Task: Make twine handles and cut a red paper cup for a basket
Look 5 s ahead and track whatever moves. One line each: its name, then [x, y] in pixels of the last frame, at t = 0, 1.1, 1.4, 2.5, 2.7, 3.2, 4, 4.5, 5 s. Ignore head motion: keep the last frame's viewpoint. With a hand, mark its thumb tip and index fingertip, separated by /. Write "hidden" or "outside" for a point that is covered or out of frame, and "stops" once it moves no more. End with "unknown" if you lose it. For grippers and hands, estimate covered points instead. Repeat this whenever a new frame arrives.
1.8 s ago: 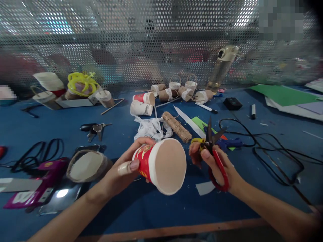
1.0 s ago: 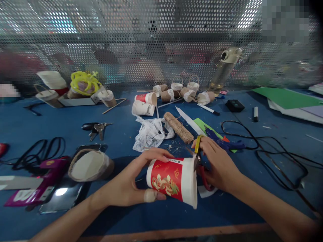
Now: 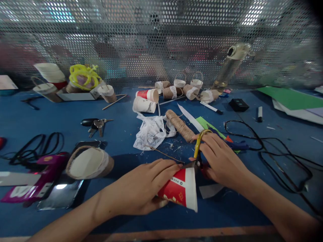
red paper cup: [180, 188] [182, 204] [182, 204] [179, 191] [178, 190] [179, 190] [179, 186] [178, 182] [179, 191]
red and yellow scissors: [197, 162] [200, 169] [199, 169] [201, 168] [200, 168] [199, 169] [201, 171] [199, 168] [197, 170]
left hand: [164, 197]/[181, 171] [169, 230]/[186, 178] [169, 235]/[188, 183] [174, 220]/[180, 169] [174, 222]/[180, 169] [175, 226]/[183, 172] [173, 236]/[182, 165] [180, 218]/[181, 164] [177, 232]/[186, 173]
right hand: [202, 157]/[196, 150] [200, 158]/[201, 163] [206, 157]/[199, 163] [206, 162]/[198, 162] [204, 162]/[198, 165] [207, 163]/[200, 167] [206, 165]/[200, 168] [205, 165]/[197, 163] [205, 168]/[198, 167]

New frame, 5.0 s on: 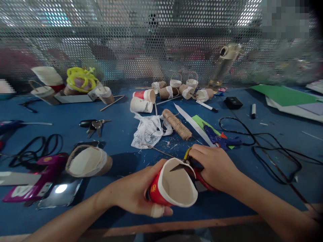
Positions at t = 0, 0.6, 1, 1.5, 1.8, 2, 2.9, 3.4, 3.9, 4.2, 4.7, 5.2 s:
red paper cup: [173, 184] [172, 176] [171, 172] [169, 177] [170, 186] [171, 177] [172, 181] [170, 181] [171, 196] [171, 181] [168, 170] [171, 177]
left hand: [170, 220]/[180, 167] [169, 225]/[177, 160] [171, 199]/[173, 153] [169, 208]/[176, 160] [167, 230]/[180, 166] [170, 221]/[178, 158] [168, 206]/[176, 164] [169, 211]/[178, 166] outside/[181, 184] outside/[182, 165] [170, 205]/[175, 152] [171, 211]/[178, 164]
right hand: [200, 163]/[193, 163] [197, 161]/[195, 166] [200, 159]/[193, 159] [199, 160]/[196, 164] [195, 162]/[195, 165] [200, 160]/[198, 165] [197, 165]/[193, 163] [199, 161]/[195, 164] [197, 165]/[195, 168] [196, 165]/[197, 168] [195, 164]/[196, 164] [196, 165]/[192, 163]

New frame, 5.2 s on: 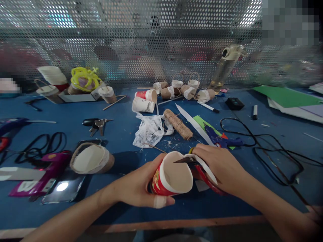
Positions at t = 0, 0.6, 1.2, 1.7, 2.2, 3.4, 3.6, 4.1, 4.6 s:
red paper cup: [172, 175] [173, 187] [173, 202] [173, 168] [172, 182] [174, 207] [172, 186] [170, 180] [169, 188]
red and yellow scissors: [195, 161] [195, 168] [194, 175] [196, 163] [195, 166] [191, 176] [194, 168] stops
left hand: [172, 208]/[179, 162] outside/[182, 176] outside/[191, 191] [174, 195]/[170, 150] [166, 223]/[179, 165] outside/[185, 226] outside/[180, 171] [172, 212]/[178, 165] [170, 229]/[177, 184]
right hand: [197, 164]/[193, 162] [196, 168]/[196, 169] [197, 175]/[195, 177] [199, 163]/[202, 169] [196, 165]/[200, 169] [198, 173]/[195, 177] [198, 166]/[199, 171] [196, 164]/[198, 168] [202, 164]/[199, 168]

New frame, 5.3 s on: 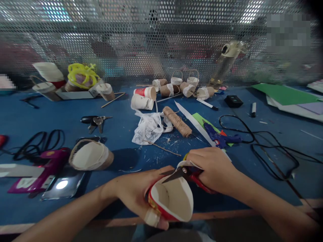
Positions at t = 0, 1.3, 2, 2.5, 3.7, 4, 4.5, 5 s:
red paper cup: [171, 198] [174, 183] [174, 197] [174, 188] [171, 193] [171, 198] [172, 206] [168, 173]
red and yellow scissors: [189, 171] [193, 163] [191, 170] [192, 165] [191, 167] [189, 169] [188, 173] [194, 163]
left hand: outside/[173, 206] [167, 227]/[178, 174] outside/[182, 187] outside/[181, 174] outside/[183, 187] outside/[184, 201] outside/[174, 232] [163, 221]/[177, 159]
right hand: [199, 167]/[189, 168] [204, 163]/[196, 163] [202, 164]/[194, 166] [201, 163]/[195, 165] [204, 165]/[193, 165] [202, 166]/[192, 167] [202, 172]/[190, 173] [199, 159]/[197, 164]

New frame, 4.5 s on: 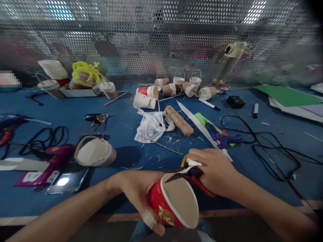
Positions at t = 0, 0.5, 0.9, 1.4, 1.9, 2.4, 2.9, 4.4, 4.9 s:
red paper cup: [174, 201] [171, 170] [173, 178] [172, 187] [174, 196] [174, 205] [173, 208] [176, 196] [177, 197]
red and yellow scissors: [189, 171] [195, 162] [193, 162] [191, 164] [187, 167] [186, 171] [184, 173] [189, 167] [189, 168]
left hand: outside/[176, 226] [166, 216]/[179, 157] [167, 224]/[180, 173] [158, 240]/[179, 181] outside/[182, 195] outside/[173, 220] outside/[176, 224] outside/[184, 192] outside/[186, 203]
right hand: [203, 170]/[192, 171] [201, 158]/[198, 162] [203, 162]/[193, 163] [203, 161]/[194, 165] [198, 161]/[192, 166] [189, 166]/[189, 169] [189, 169]/[187, 170] [197, 163]/[192, 164] [196, 161]/[194, 167]

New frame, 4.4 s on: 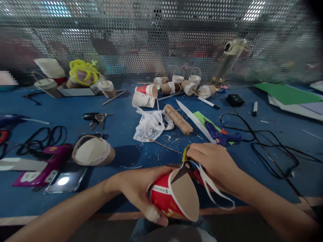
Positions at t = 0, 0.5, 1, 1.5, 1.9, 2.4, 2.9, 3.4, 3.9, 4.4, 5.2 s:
red paper cup: [175, 195] [175, 196] [172, 176] [172, 189] [173, 198] [171, 184] [173, 177] [174, 185] [175, 193] [175, 200] [174, 182]
red and yellow scissors: [188, 165] [188, 166] [190, 158] [188, 163] [187, 166] [190, 161] [190, 159] [190, 161] [188, 165] [186, 168] [191, 159]
left hand: outside/[183, 191] outside/[185, 202] [172, 206]/[181, 162] [157, 238]/[179, 179] outside/[178, 197] [157, 238]/[183, 174] [166, 223]/[182, 171] [160, 231]/[182, 175] outside/[182, 191] outside/[182, 211] [162, 227]/[181, 171]
right hand: [196, 162]/[191, 163] [195, 160]/[193, 165] [201, 156]/[193, 156] [198, 159]/[193, 160] [197, 159]/[193, 164] [200, 159]/[197, 163] [202, 165]/[192, 158] [201, 163]/[193, 161] [198, 165]/[193, 165] [194, 166]/[191, 168] [202, 160]/[194, 159]

